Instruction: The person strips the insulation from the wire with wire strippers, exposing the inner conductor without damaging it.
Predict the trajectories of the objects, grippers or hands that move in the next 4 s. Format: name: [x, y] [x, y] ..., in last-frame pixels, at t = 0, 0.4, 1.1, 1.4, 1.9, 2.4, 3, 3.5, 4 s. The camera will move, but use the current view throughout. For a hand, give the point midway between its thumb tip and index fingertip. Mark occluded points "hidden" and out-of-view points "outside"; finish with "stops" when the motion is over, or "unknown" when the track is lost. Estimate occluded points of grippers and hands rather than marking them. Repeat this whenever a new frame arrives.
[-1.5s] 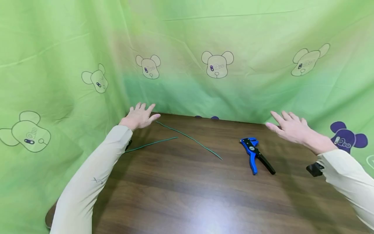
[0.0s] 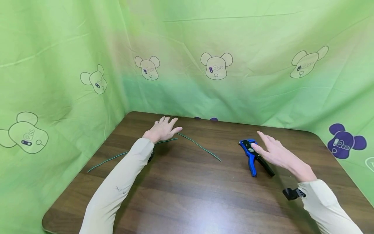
blue and black wire stripper: [252, 155] [252, 155] [252, 155] [252, 155] [252, 155] [254, 155] [255, 152] [256, 149] [259, 148]
left hand: [189, 122] [196, 127] [203, 134] [207, 139] [212, 146] [217, 151] [218, 154] [220, 156] [221, 151]
right hand: [265, 138] [265, 145] [264, 155] [261, 157] [264, 162] [267, 163] [269, 159] [269, 154] [272, 151]

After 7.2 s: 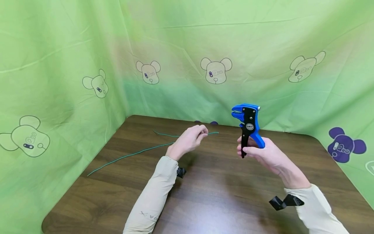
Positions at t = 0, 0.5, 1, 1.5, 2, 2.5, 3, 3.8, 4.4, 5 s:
blue and black wire stripper: [250, 130] [246, 134] [248, 133] [245, 135] [246, 134] [248, 134] [247, 137] [245, 138] stops
green insulated wire: [178, 136] [173, 136] [169, 138] [170, 138] [172, 138] [165, 146] [164, 148] [163, 151] [164, 148] [164, 147]
left hand: [217, 134] [216, 132] [218, 127] [220, 126] [222, 127] stops
right hand: [251, 146] [250, 149] [251, 149] [249, 150] [250, 150] [252, 149] [251, 151] [250, 154] stops

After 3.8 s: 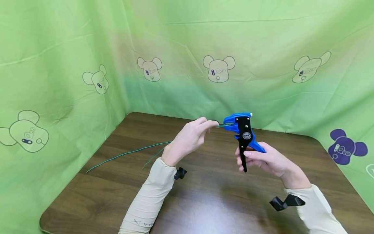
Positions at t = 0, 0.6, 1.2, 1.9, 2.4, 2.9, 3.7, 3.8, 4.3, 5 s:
green insulated wire: [163, 149] [165, 147] [165, 146] [165, 146] [164, 146] [163, 148] [163, 151] [160, 156] stops

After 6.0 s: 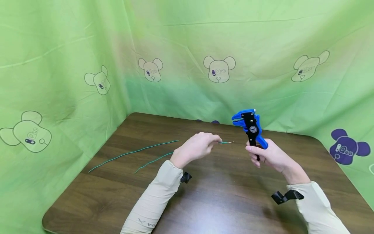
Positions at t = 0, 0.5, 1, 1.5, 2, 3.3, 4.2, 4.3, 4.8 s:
blue and black wire stripper: [254, 133] [254, 132] [253, 134] [251, 134] [250, 136] [248, 139] stops
green insulated wire: [171, 153] [175, 156] [177, 157] [181, 159] [184, 162] [182, 167] stops
left hand: [229, 143] [231, 150] [231, 153] [230, 158] [231, 165] [231, 169] [214, 149] [213, 148] [208, 146]

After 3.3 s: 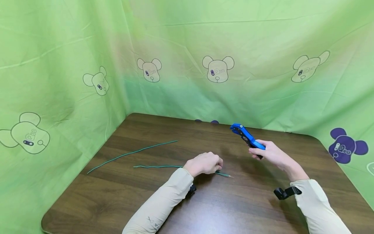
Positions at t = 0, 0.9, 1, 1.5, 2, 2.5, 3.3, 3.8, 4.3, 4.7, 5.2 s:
left hand: [230, 169] [214, 149] [212, 148] [208, 146] [202, 144] [197, 141] [186, 139] [182, 141] [178, 143] [176, 144] [175, 144]

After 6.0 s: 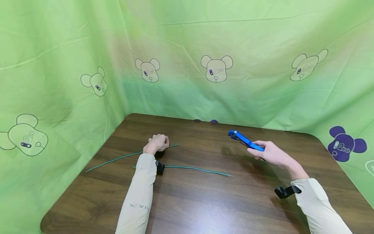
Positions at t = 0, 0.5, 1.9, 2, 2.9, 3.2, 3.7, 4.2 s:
green insulated wire: [130, 155] [134, 155] [146, 148] [147, 147] [153, 144] stops
left hand: [176, 146] [179, 144] [191, 137] [192, 137] [199, 136] [200, 135] [202, 135] [205, 134]

